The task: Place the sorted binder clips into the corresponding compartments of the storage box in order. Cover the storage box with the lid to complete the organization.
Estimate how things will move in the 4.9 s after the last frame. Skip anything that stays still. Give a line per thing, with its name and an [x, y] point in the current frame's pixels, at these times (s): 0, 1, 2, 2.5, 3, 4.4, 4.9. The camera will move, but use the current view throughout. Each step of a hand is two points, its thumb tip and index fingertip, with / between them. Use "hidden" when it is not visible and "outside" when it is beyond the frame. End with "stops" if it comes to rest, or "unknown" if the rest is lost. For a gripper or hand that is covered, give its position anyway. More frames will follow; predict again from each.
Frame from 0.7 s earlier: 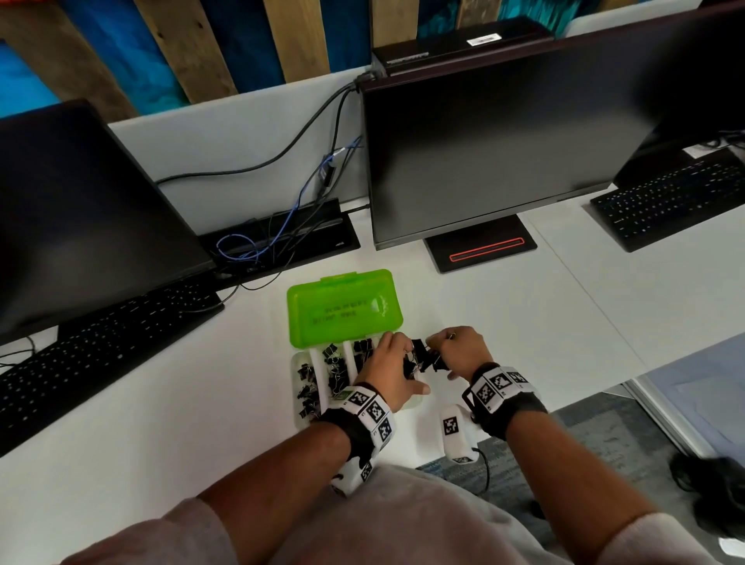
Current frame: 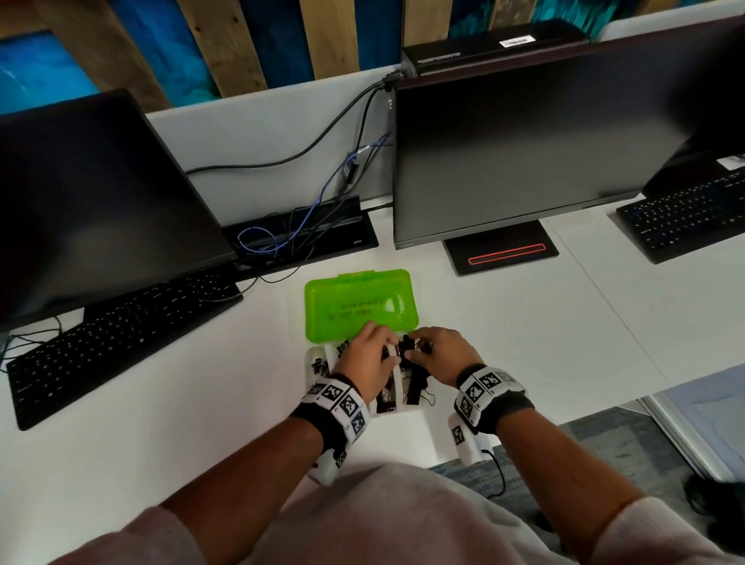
large black binder clips: [411, 347] [400, 358] [415, 364] [406, 370] [410, 376] hidden hidden
left hand: [398, 357]/[396, 344] [378, 352]/[401, 325] [396, 368]/[397, 355] [393, 372]/[398, 360] [403, 381]/[403, 367] [310, 336]/[303, 314] [307, 338]/[302, 312]
right hand: [407, 354]/[410, 340] [400, 367]/[399, 362] [404, 367]/[406, 363] [395, 379]/[401, 365] [416, 373]/[420, 352] [425, 376]/[422, 375] [449, 379]/[443, 364]

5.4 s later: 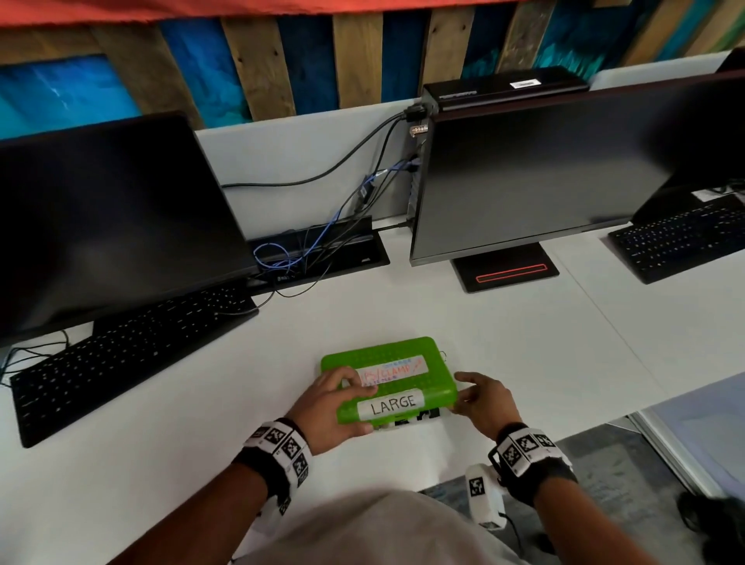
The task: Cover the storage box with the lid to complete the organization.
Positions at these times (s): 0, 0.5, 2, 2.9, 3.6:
green plastic box lid: [389, 377] [389, 363] [388, 362] [380, 376] [380, 377]
left hand: [372, 429]/[374, 390] [380, 402]/[388, 361] [379, 405]/[391, 364] [368, 428]/[387, 398] [371, 424]/[385, 401]
right hand: [452, 409]/[454, 383] [452, 393]/[441, 364] [447, 394]/[449, 381] [430, 413]/[428, 392] [416, 448]/[406, 411]

